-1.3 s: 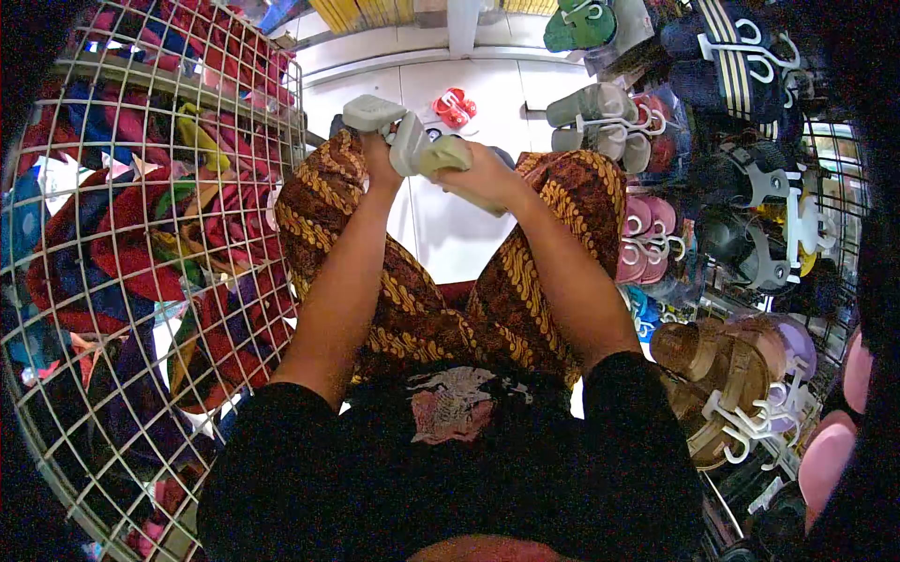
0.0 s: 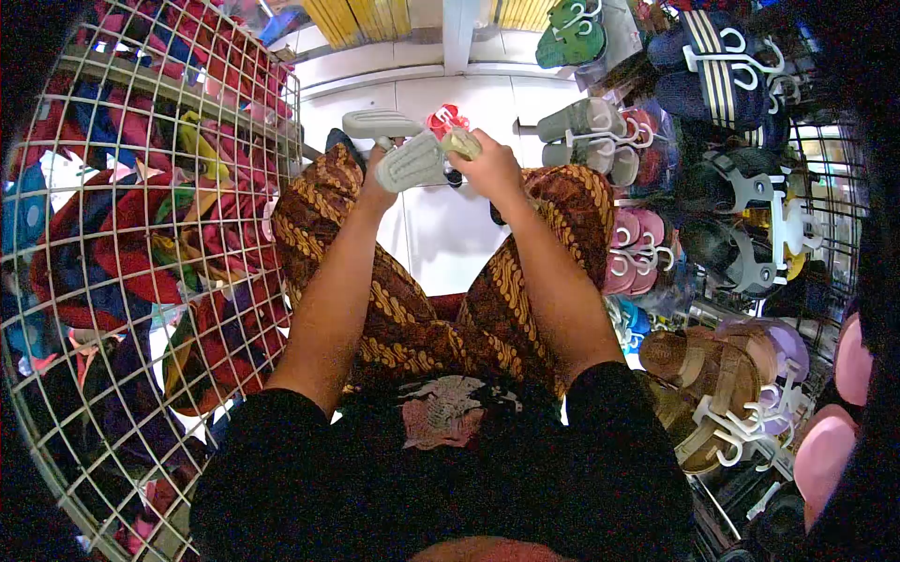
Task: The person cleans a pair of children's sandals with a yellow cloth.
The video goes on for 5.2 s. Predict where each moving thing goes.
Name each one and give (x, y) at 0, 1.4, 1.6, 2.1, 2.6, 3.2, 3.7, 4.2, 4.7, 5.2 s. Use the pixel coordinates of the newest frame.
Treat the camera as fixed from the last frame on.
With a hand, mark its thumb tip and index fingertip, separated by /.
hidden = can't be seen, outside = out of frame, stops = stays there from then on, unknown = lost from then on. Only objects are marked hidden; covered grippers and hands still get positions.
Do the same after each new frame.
pair of grey children's sandals: (398, 148) (397, 148) (383, 145) (399, 148) (410, 153) (431, 172) (429, 176) (406, 165) (423, 175) (408, 161)
folded yellow cloth: (463, 146) (461, 157) (450, 166) (479, 154) (493, 164) (470, 147) (469, 156) (468, 150) (465, 139) (465, 150)
left hand: (388, 141)/(405, 137) (405, 158)/(407, 139) (402, 154)/(400, 134) (382, 145)/(402, 136) (402, 146)/(419, 143) (436, 169)/(444, 151) (439, 165)/(432, 140) (408, 177)/(419, 162) (391, 158)/(426, 154) (398, 145)/(443, 147)
right hand: (449, 157)/(466, 145) (447, 168)/(461, 155) (441, 178)/(449, 151) (460, 147)/(470, 130) (486, 134)/(485, 134) (460, 151)/(468, 128) (455, 154)/(460, 137) (464, 161)/(465, 139) (463, 147)/(467, 127) (462, 166)/(460, 146)

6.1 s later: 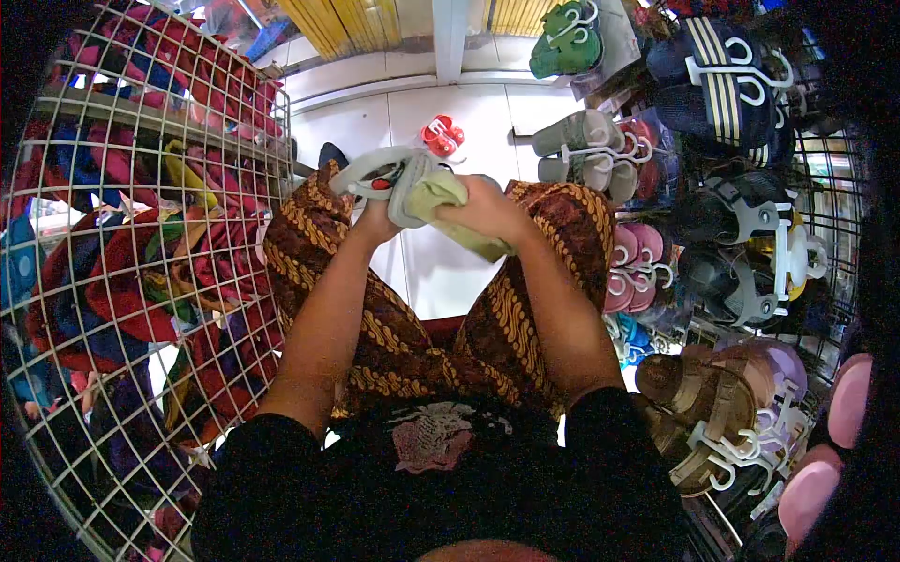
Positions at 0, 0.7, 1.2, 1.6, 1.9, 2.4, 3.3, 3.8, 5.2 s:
pair of grey children's sandals: (391, 177) (380, 175) (399, 177) (393, 178) (398, 179) (408, 180) (410, 185) (387, 175) (383, 168)
folded yellow cloth: (450, 208) (468, 205) (469, 196) (465, 203) (459, 190) (455, 185) (454, 180) (433, 209) (419, 211)
left hand: (387, 179)/(422, 163) (378, 155)/(414, 160) (395, 162)/(428, 165) (390, 160)/(420, 159) (395, 167)/(417, 167) (408, 172)/(417, 190) (413, 173)/(415, 195) (392, 167)/(389, 177) (376, 157)/(400, 154)
right hand: (439, 209)/(435, 183) (454, 181)/(455, 167) (445, 181)/(453, 181) (441, 188)/(449, 188) (441, 192)/(451, 175) (461, 191)/(452, 174) (460, 195)/(457, 171) (441, 218)/(435, 199) (417, 223)/(415, 167)

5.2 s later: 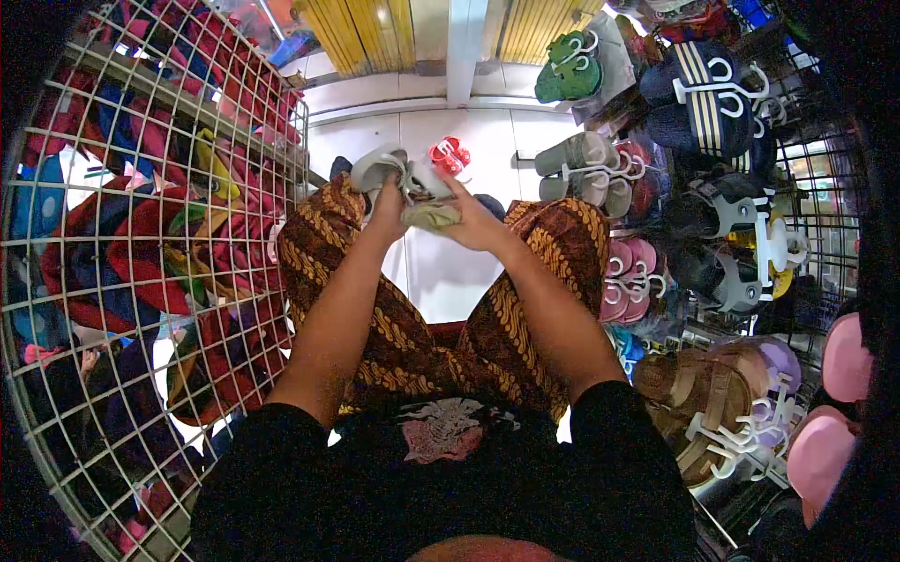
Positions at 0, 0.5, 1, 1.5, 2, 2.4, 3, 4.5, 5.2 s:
pair of grey children's sandals: (399, 176) (410, 169) (422, 173) (410, 166) (410, 167) (401, 167) (419, 172) stops
folded yellow cloth: (432, 215) (471, 196) (467, 204) (464, 195) (442, 199) (465, 211) (472, 208) (475, 206) (485, 193)
left hand: (393, 166)/(414, 166) (391, 167)/(398, 167) (386, 156)/(428, 156) (393, 160)/(427, 156) (398, 165)/(418, 161) (395, 165)/(409, 163) (407, 163)/(434, 163) (416, 179)/(422, 166) (408, 167)/(419, 171)
right hand: (430, 226)/(431, 175) (470, 182)/(464, 170) (471, 185)/(460, 182) (471, 169)/(462, 166) (445, 215)/(445, 186) (449, 199)/(452, 166) (459, 186)/(458, 176) (462, 199)/(464, 191) (477, 176)/(482, 167)

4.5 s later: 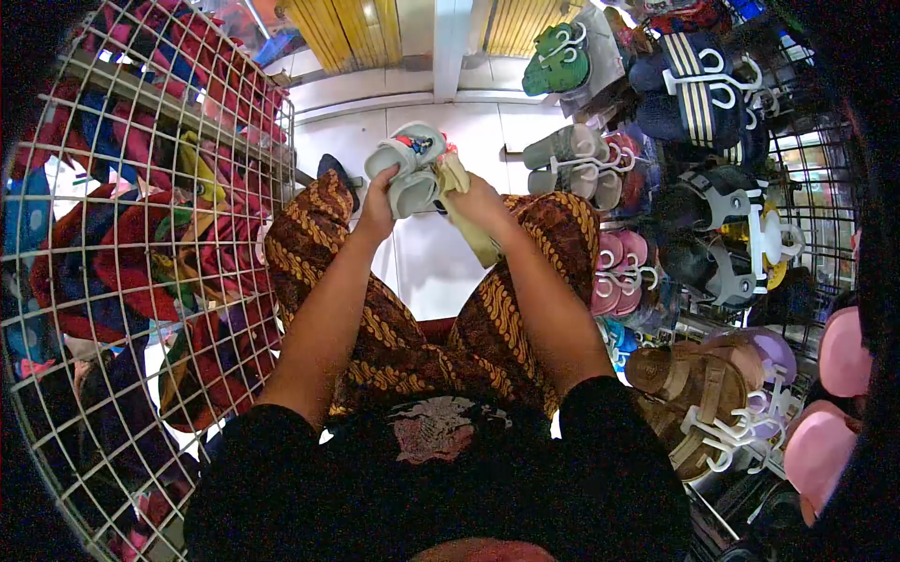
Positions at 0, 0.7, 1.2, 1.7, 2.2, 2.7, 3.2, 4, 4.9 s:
pair of grey children's sandals: (408, 167) (405, 164) (415, 162) (424, 170) (426, 174) (384, 157) (366, 98) (398, 76) (397, 85)
folded yellow cloth: (463, 201) (472, 188) (466, 205) (472, 204) (468, 162) (492, 180) (464, 108) (434, 91) (449, 81)
left hand: (402, 176)/(409, 162) (394, 164)/(405, 167) (416, 170)/(417, 173) (427, 183)/(426, 186) (423, 182)/(424, 185) (367, 154)/(398, 151) (352, 95)/(382, 90) (393, 75)/(391, 74) (347, 78)/(394, 71)
right hand: (449, 195)/(451, 186) (464, 171)/(469, 161) (452, 186)/(448, 185) (462, 180)/(459, 183) (475, 175)/(478, 156) (501, 158)/(496, 156) (481, 91)/(464, 94) (436, 67)/(426, 74) (444, 54)/(434, 67)

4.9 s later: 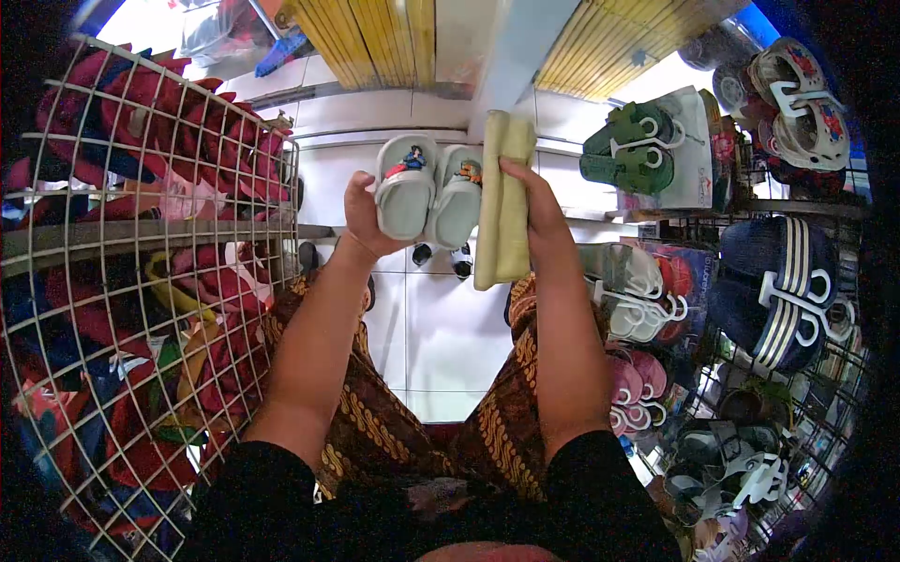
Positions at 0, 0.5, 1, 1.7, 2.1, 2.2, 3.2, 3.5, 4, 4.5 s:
pair of grey children's sandals: (430, 191) (424, 207) (396, 199) (378, 163) (385, 151) (382, 151) (386, 185) (376, 195) (397, 195) (384, 160)
folded yellow cloth: (503, 198) (515, 205) (499, 207) (439, 209) (443, 194) (445, 198) (429, 214) (456, 236) (465, 236) (482, 157)
left hand: (360, 169)/(428, 163) (351, 183)/(418, 157) (321, 177)/(416, 151) (316, 149)/(376, 121) (328, 135)/(385, 114) (327, 133)/(385, 112) (346, 167)/(397, 149) (321, 175)/(376, 151) (352, 175)/(402, 150) (327, 133)/(388, 117)
right hand: (504, 158)/(484, 165) (541, 163)/(509, 158) (522, 176)/(489, 172) (452, 233)/(438, 184) (448, 211)/(437, 168) (453, 212)/(441, 175) (423, 233)/(427, 203) (450, 241)/(447, 219) (445, 227)/(447, 232) (477, 176)/(484, 170)

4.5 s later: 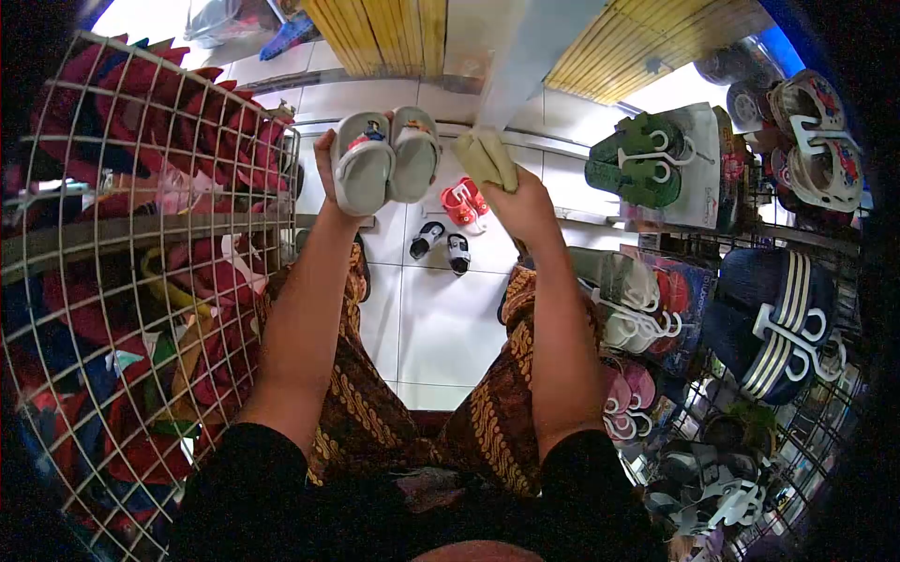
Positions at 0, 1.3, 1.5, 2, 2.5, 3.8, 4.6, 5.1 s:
pair of grey children's sandals: (385, 160) (419, 200) (417, 204) (418, 217) (421, 230) (418, 179) (419, 204) (388, 184)
folded yellow cloth: (487, 162) (490, 176) (487, 181) (509, 199) (470, 195) (508, 150) (487, 178) (482, 210)
left hand: (327, 130)/(392, 116) (373, 165)/(435, 156) (372, 168)/(436, 162) (367, 172)/(437, 173) (413, 184)/(446, 205) (378, 137)/(434, 143) (367, 165)/(428, 162) (335, 167)/(387, 151)
right hand: (480, 182)/(488, 175) (484, 187)/(502, 191) (485, 192)/(503, 192) (495, 187)/(503, 191) (465, 212)/(476, 197) (504, 160)/(516, 158) (474, 189)/(493, 195) (472, 196)/(477, 188)

